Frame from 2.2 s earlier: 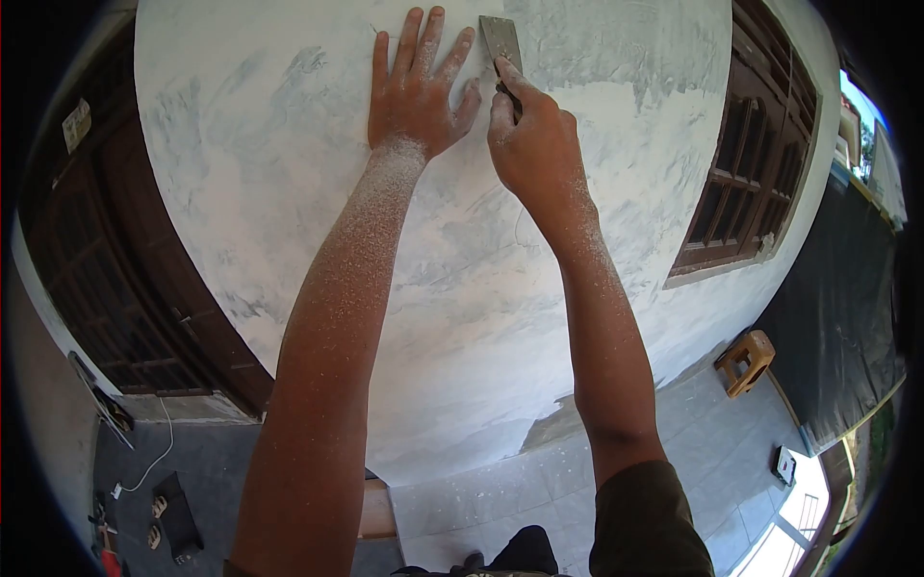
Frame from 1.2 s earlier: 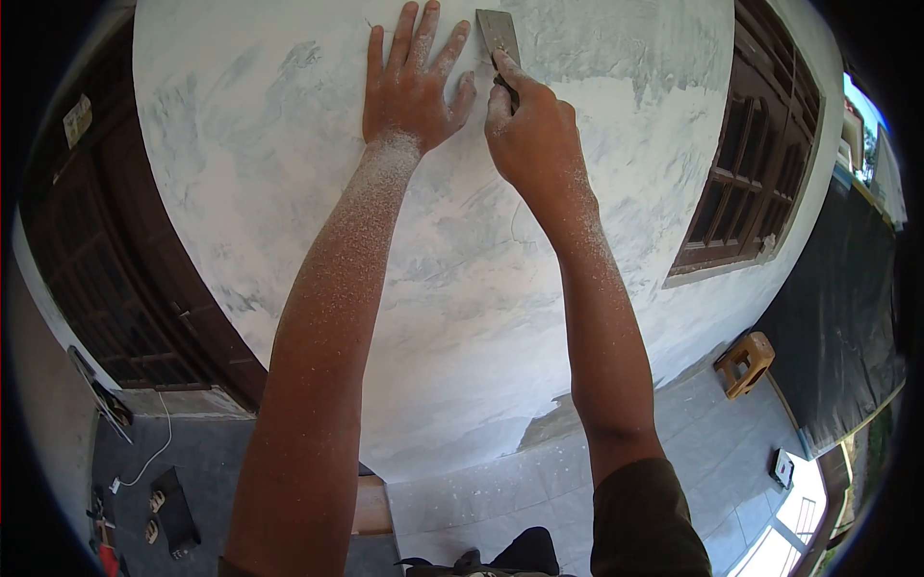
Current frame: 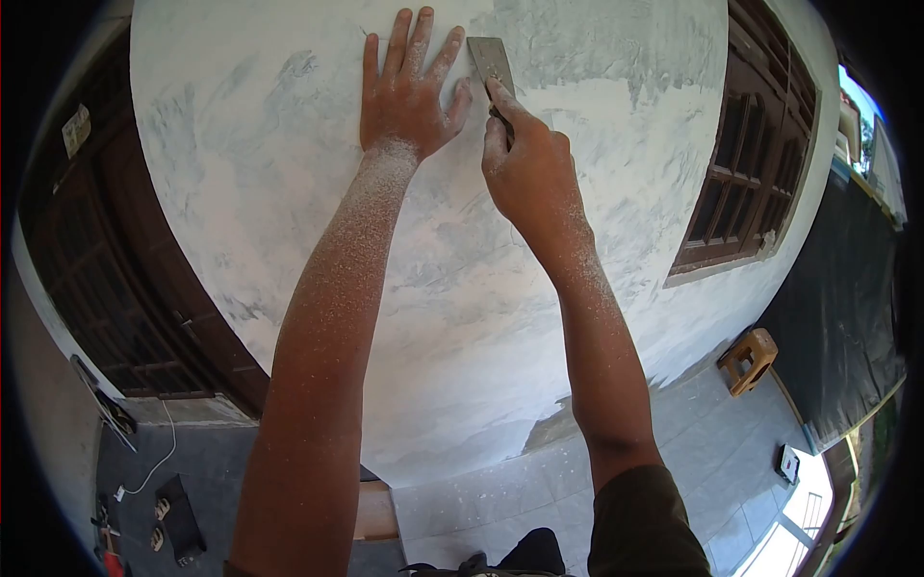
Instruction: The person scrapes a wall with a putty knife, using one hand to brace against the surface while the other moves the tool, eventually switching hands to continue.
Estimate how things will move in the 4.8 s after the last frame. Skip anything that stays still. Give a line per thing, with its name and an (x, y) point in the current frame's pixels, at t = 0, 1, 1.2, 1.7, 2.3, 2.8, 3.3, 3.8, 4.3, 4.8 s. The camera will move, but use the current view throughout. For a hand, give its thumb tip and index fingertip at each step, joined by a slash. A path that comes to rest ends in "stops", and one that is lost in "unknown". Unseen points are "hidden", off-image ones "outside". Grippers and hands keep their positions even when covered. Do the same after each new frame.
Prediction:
metal putty knife with dark handle: (495, 79) (493, 75) (490, 49) (495, 77) (492, 49) (495, 70) (498, 63) (500, 49) stops
right hand: (498, 114)/(494, 84) (496, 112)/(494, 80) (493, 98)/(491, 68) (499, 113)/(497, 83) (494, 96)/(492, 69) (499, 116)/(494, 92) (498, 114)/(486, 91) (502, 98)/(491, 74) (501, 103)/(487, 81) (496, 93)/(487, 70)

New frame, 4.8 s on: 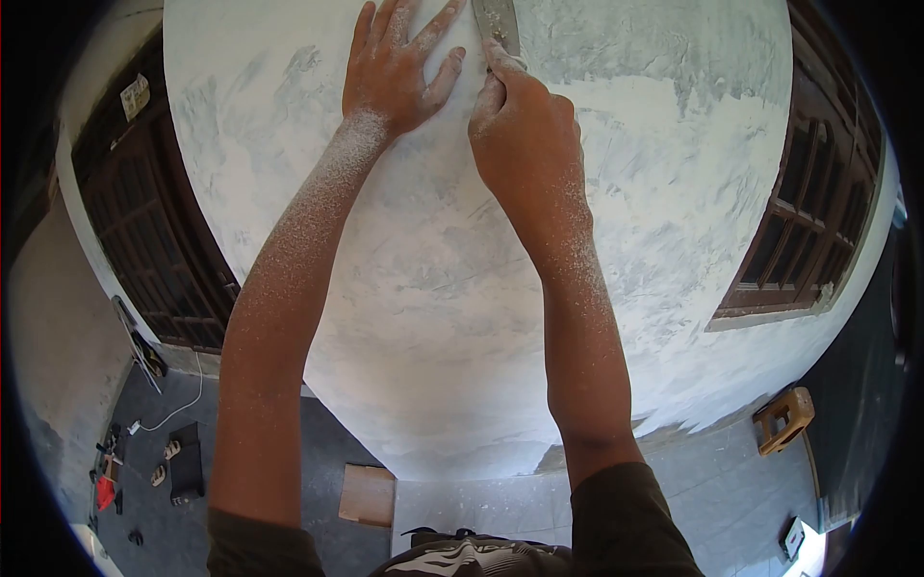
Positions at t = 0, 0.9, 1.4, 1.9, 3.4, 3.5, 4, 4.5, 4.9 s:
right hand: (495, 86)/(493, 62) (500, 87)/(496, 59) (500, 96)/(496, 70) (497, 84)/(496, 58) (489, 75)/(498, 49) (488, 82)/(497, 53) (499, 72)/(502, 50) (502, 81)/(502, 59) (503, 70)/(506, 48)

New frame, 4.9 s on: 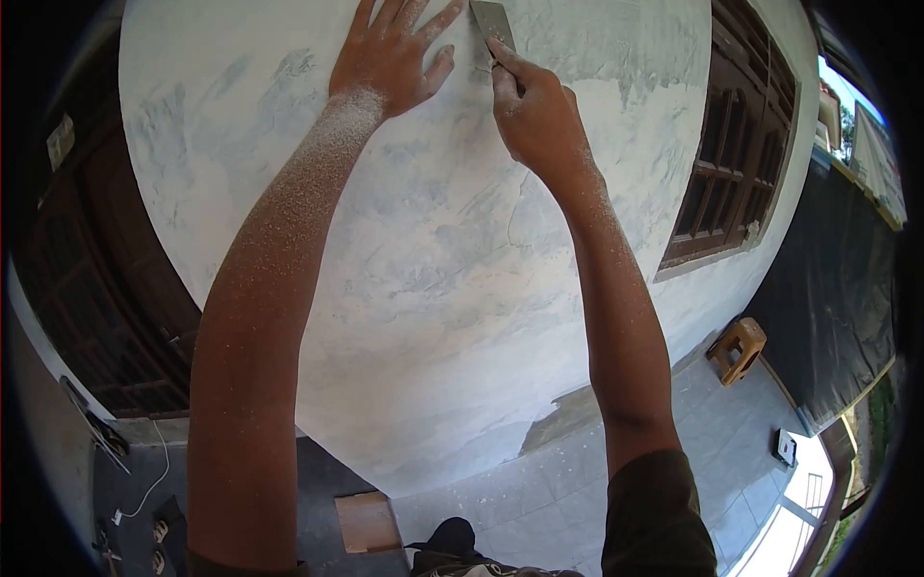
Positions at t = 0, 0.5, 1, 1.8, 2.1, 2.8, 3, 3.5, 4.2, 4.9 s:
metal putty knife with dark handle: (498, 39) (494, 51) (492, 23) (492, 36) (493, 45) (492, 48) (490, 19) (494, 50) (493, 46) (494, 28)
right hand: (505, 78)/(496, 58) (502, 81)/(489, 60) (500, 68)/(489, 49) (504, 74)/(491, 53) (505, 78)/(493, 56) (502, 78)/(490, 56) (502, 63)/(490, 41) (506, 79)/(493, 60) (492, 64)/(489, 40) (500, 58)/(493, 40)

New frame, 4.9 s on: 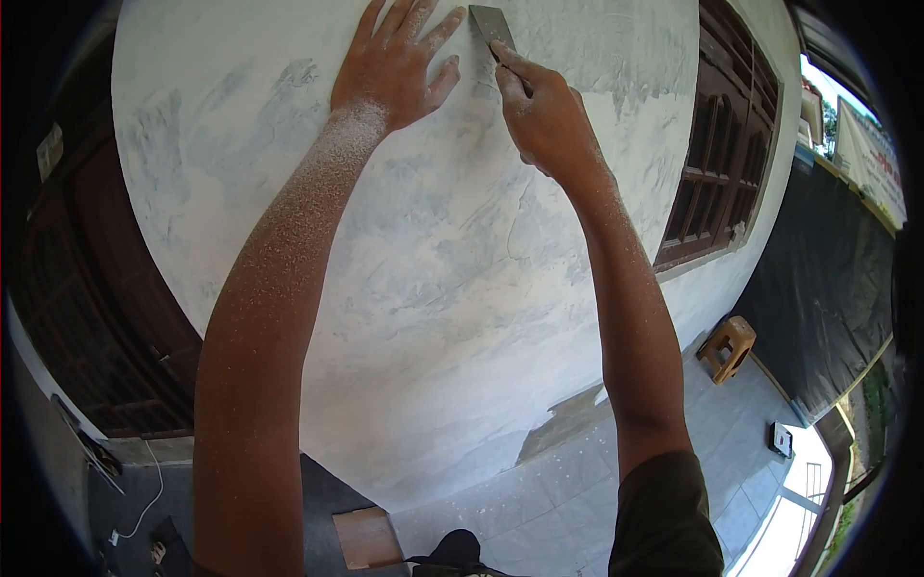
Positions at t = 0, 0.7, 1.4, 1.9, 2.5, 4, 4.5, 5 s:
metal putty knife with dark handle: (498, 42) (498, 32) (498, 18) (503, 52) (504, 47) (500, 13) (498, 41) (501, 15)
right hand: (505, 73)/(496, 54) (506, 71)/(500, 49) (506, 63)/(501, 49) (508, 77)/(502, 56) (512, 76)/(505, 56) (509, 57)/(504, 41) (508, 66)/(502, 43) (513, 56)/(507, 38)

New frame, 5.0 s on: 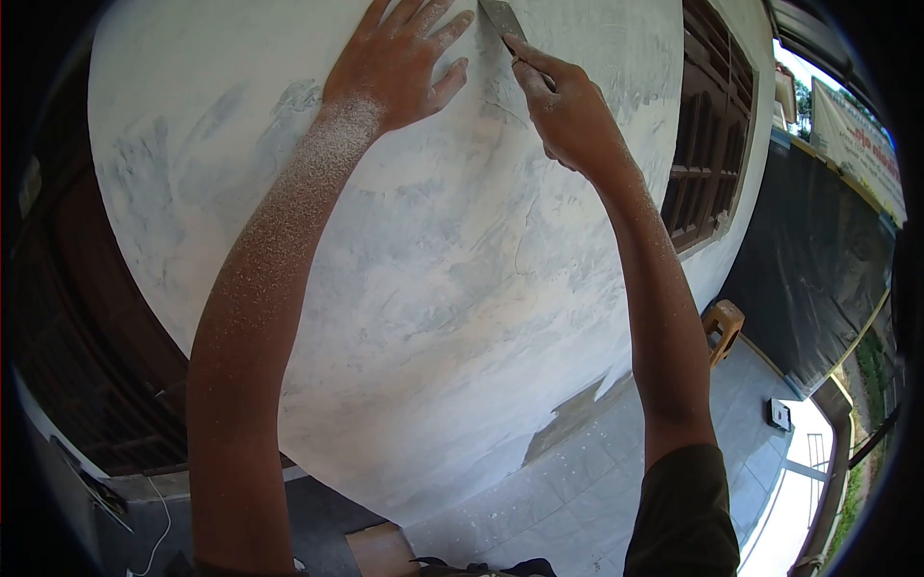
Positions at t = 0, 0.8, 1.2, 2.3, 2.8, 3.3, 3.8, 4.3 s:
metal putty knife with dark handle: (510, 32) (508, 50) (507, 27) (510, 43) (506, 26) (508, 53) (506, 26) (507, 36)

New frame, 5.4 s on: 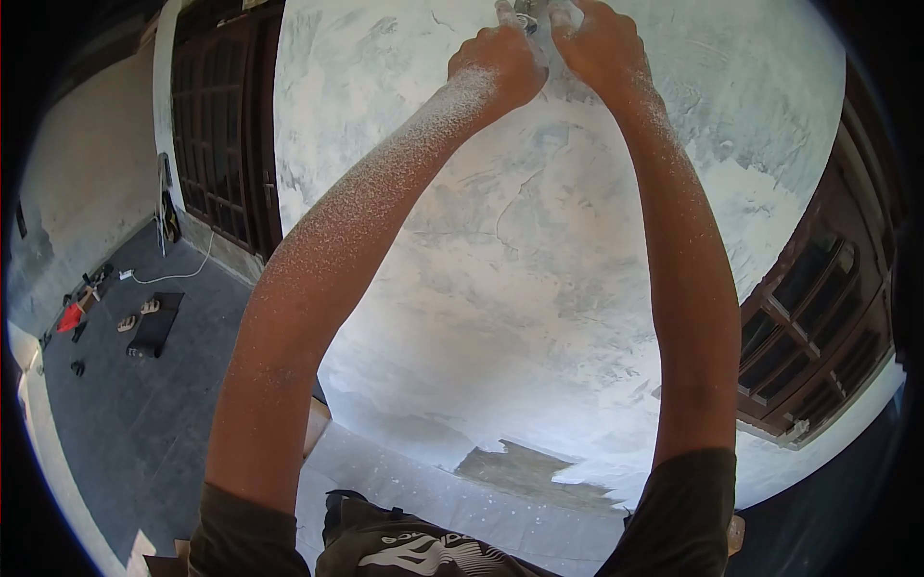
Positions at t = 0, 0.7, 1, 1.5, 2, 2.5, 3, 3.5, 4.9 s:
metal putty knife with dark handle: (525, 14) (526, 14) (528, 18) (532, 4) (527, 20) outside (530, 17) outside (531, 2)
left hand: (531, 57)/(503, 22) (525, 49)/(512, 22) (522, 54)/(510, 31) (520, 45)/(514, 17) (522, 52)/(517, 23) (527, 41)/(519, 11) (520, 54)/(514, 21) stops

